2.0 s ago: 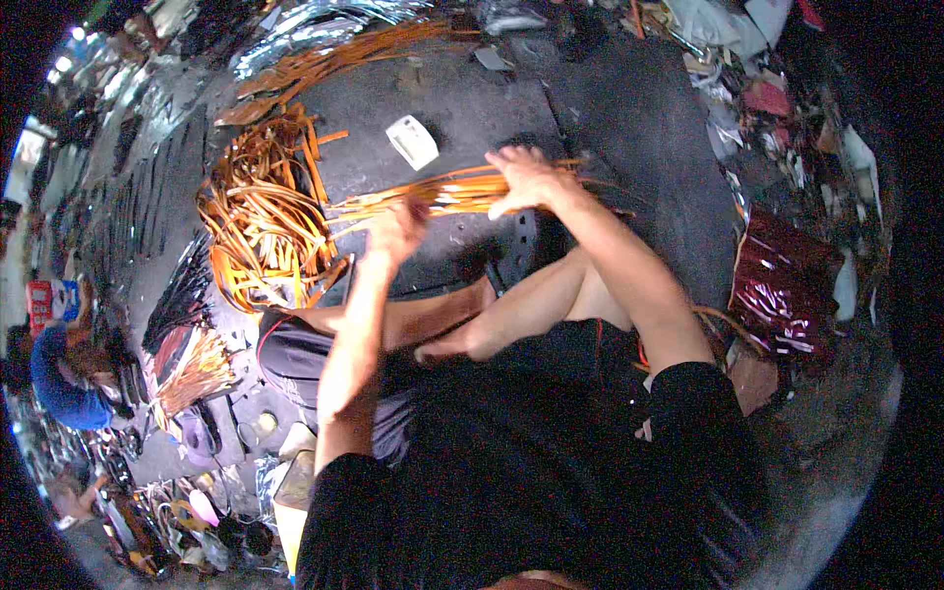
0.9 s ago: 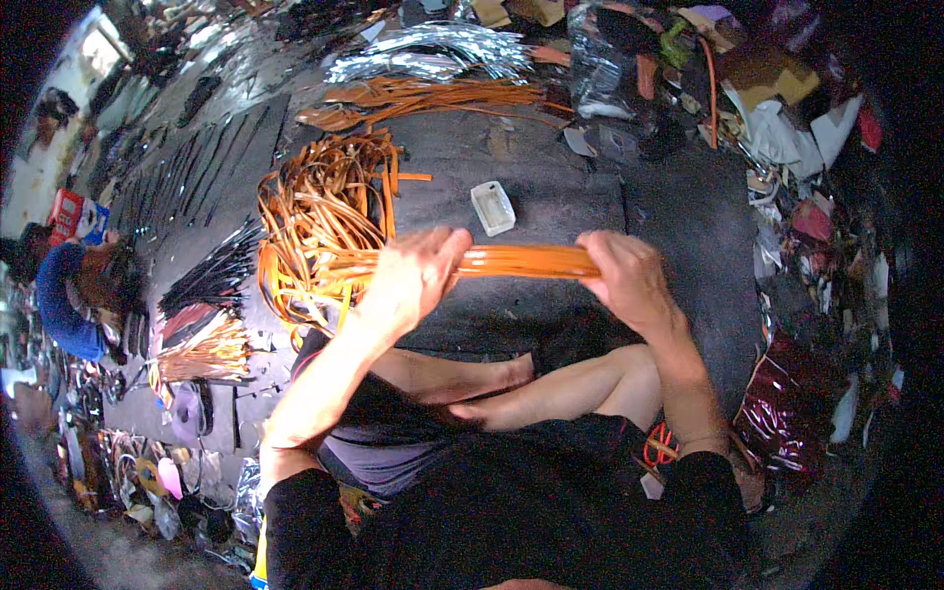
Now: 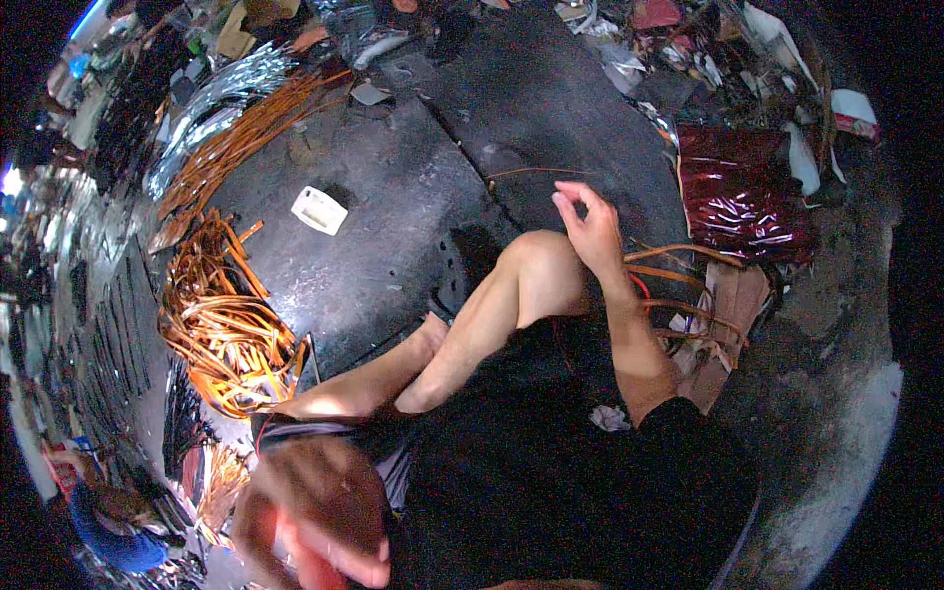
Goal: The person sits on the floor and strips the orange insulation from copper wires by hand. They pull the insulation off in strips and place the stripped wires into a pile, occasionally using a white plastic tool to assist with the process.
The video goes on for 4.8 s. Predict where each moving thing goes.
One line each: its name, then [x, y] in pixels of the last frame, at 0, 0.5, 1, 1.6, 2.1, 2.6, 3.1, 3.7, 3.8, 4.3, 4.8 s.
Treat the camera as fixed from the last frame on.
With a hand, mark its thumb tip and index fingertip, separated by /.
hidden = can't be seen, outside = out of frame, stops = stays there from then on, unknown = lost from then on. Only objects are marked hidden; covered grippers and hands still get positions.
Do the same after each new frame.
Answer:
long orange strip: [681, 249] [681, 249] [681, 249] [681, 249] [681, 249] [681, 249] [681, 249] [681, 249] [693, 253] [625, 195] [413, 276]
thin shiny scrap strip: hidden hidden hidden hidden hidden [350, 92] [496, 141] [675, 249] [671, 258] stops
left hand: [362, 540]/[377, 518] outside [417, 321]/[422, 302] [336, 260]/[338, 275] [340, 264]/[343, 277] [340, 265]/[344, 279] [329, 258]/[335, 274] [308, 294]/[314, 288] [337, 288]/[341, 280] [428, 272]/[434, 258] [325, 277]/[325, 259]
right hand: [558, 199]/[560, 186] [583, 258]/[583, 251] [566, 180]/[567, 169] [334, 109]/[333, 100] [329, 99]/[327, 98] [311, 120]/[302, 115] [393, 141]/[397, 140] [638, 246]/[639, 247] [648, 262]/[647, 256] [587, 185]/[585, 179] [366, 284]/[358, 258]

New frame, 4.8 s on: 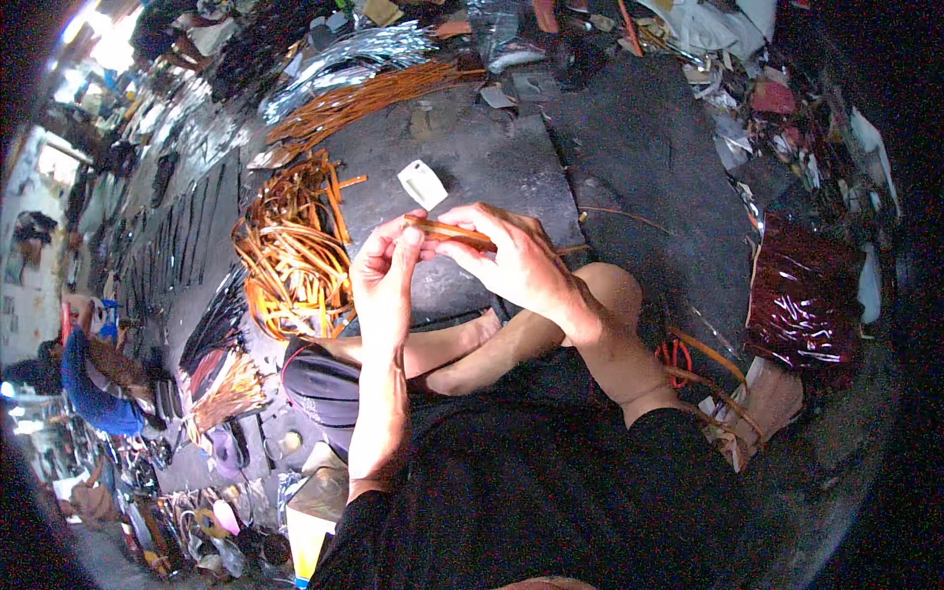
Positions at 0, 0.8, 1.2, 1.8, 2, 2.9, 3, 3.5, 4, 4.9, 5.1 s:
long orange strip: [494, 243] [388, 280] [398, 290] [405, 299] [411, 295] [480, 279] [494, 270] [461, 285] [484, 280] [497, 273] [494, 273]
left hand: [414, 231]/[419, 217] [274, 277]/[291, 256] [212, 287]/[216, 272] [178, 291]/[183, 285] [188, 284]/[194, 278] [450, 289]/[465, 273] [456, 289]/[466, 280] [440, 292]/[444, 279] [468, 292]/[467, 282] [468, 287]/[467, 277] [469, 283]/[470, 274]
right hand: [448, 249]/[449, 224] [386, 282]/[387, 270] [419, 298]/[419, 286] [472, 307]/[469, 299] [489, 310]/[486, 299] [529, 277]/[532, 271] [555, 273]/[554, 257] [473, 299]/[471, 281] [497, 286]/[500, 277] [520, 279]/[525, 270] [512, 275]/[519, 268]

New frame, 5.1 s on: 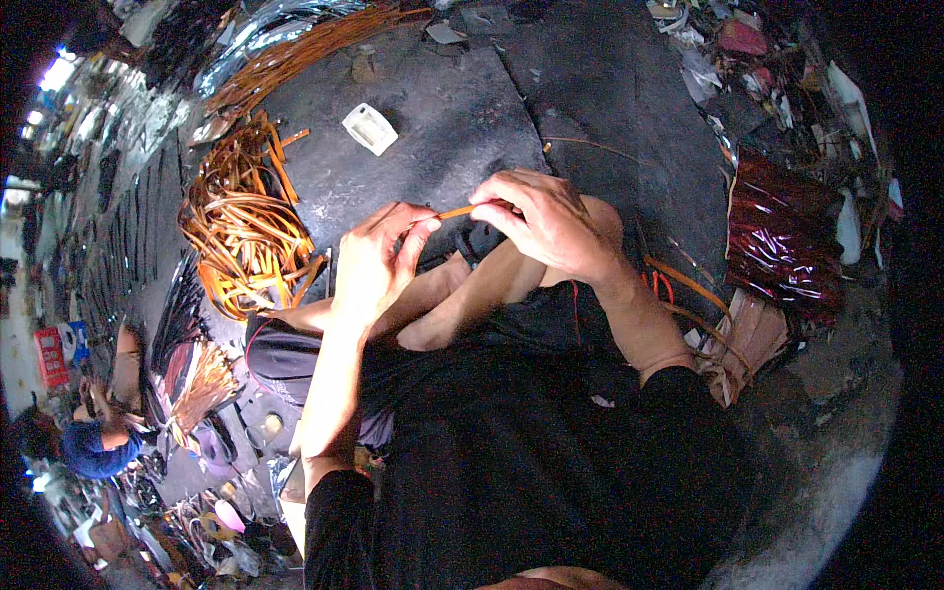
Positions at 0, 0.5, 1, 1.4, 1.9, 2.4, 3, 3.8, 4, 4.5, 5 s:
long orange strip: [456, 212] [449, 200] [449, 156] [457, 158] stops
long orange strip: hidden [700, 283] [700, 283] [700, 285] [683, 258] [539, 200] [463, 223] [414, 194] [416, 209] [458, 209] [361, 222]
left hand: [431, 225]/[430, 216] [372, 227]/[370, 219] [333, 219]/[319, 183] [370, 236]/[365, 215] [451, 260]/[458, 239] [390, 199]/[399, 195] [468, 224]/[473, 212] [292, 174]/[301, 180] [164, 238]/[172, 243] [357, 181]/[353, 188] [277, 234]/[276, 205]
right hand: [478, 211]/[485, 203] [518, 187]/[525, 181] [569, 136]/[574, 123] [652, 264]/[654, 255] [665, 213]/[660, 210] [441, 213]/[443, 185] [464, 239]/[432, 143] [389, 233]/[391, 163] [462, 219]/[476, 205] [418, 216]/[424, 152] [327, 238]/[320, 207]

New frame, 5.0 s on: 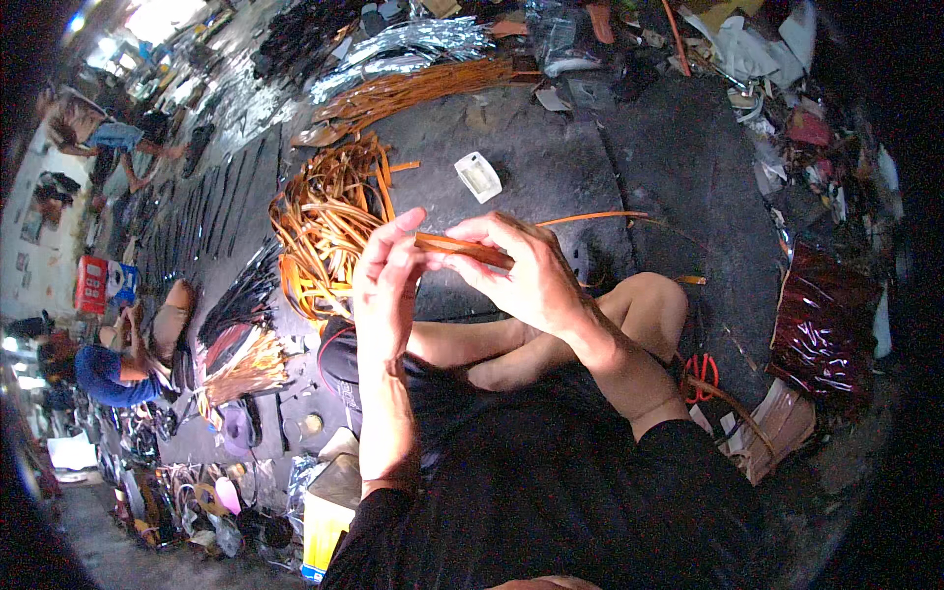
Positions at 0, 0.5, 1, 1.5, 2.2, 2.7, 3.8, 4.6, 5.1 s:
long orange strip: [494, 257] [464, 262] [452, 268] [443, 279] [445, 290] [442, 290] [556, 235] stops
long orange strip: [733, 406] [733, 406] [733, 406] [733, 406] [733, 406] [733, 406] [720, 389] [728, 365] [650, 281]
left hand: [412, 246]/[414, 221] [391, 255]/[406, 240] [336, 254]/[349, 237] [243, 258]/[246, 248] [217, 267]/[221, 260] [226, 262]/[232, 256] [419, 241]/[424, 229] [504, 250]/[511, 240] [618, 290]/[618, 278]
right hand: [458, 262]/[460, 235] [422, 265]/[429, 246] [435, 273]/[442, 260] [479, 293]/[485, 283] [525, 308]/[530, 297] [554, 315]/[555, 304] [693, 354]/[694, 343] [709, 318]/[711, 318] [650, 280]/[649, 260]

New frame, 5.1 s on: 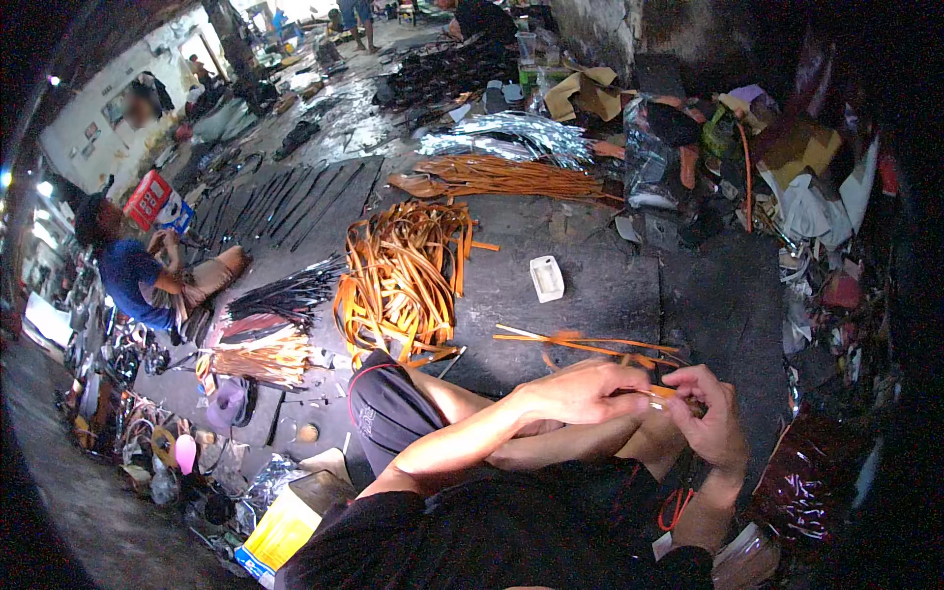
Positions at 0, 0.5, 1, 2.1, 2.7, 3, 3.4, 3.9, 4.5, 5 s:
long orange strip: [671, 395] [665, 389] [611, 408] [580, 381] [608, 364] [617, 371] [623, 388] [595, 388] [574, 381] [554, 384]
left hand: [642, 402]/[643, 394] [587, 391]/[581, 390] [584, 408]/[578, 403] [553, 370]/[556, 366] [562, 339]/[569, 324] [569, 327]/[571, 327] [531, 299]/[536, 297] [418, 251]/[427, 243] [385, 243]/[395, 237] [366, 267]/[374, 264]
right hand: [668, 401]/[672, 385] [729, 445]/[734, 445] [629, 410]/[628, 411] [568, 385]/[573, 367] [581, 355]/[592, 339] [583, 351]/[596, 345] [615, 397]/[628, 391] [623, 425]/[633, 416] [635, 430]/[644, 422] [626, 429]/[634, 423]

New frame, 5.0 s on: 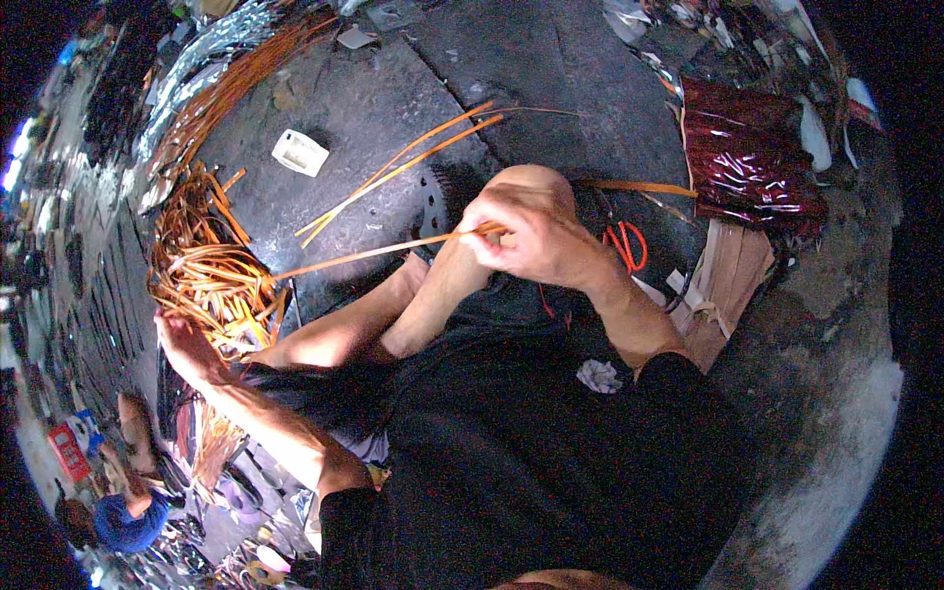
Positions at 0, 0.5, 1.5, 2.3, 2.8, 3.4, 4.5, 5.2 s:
long orange strip: [369, 254] [408, 274] [419, 161] stops
long orange strip: [637, 186] [637, 186] [637, 186] [529, 174] [406, 204] [398, 218] [410, 246] [397, 241]
left hand: [160, 321]/[164, 309] [394, 301]/[395, 278] [334, 224]/[308, 191] [478, 174]/[498, 168] [372, 204]/[372, 201] [340, 225]/[330, 224] [287, 255]/[294, 247] [186, 281]/[195, 265]
right hand: [475, 243]/[478, 232] [406, 285]/[397, 267] [577, 102]/[570, 91] [563, 178]/[572, 162] [431, 202]/[422, 193] [375, 245]/[365, 207] [390, 257]/[388, 241] [471, 246]/[474, 232]

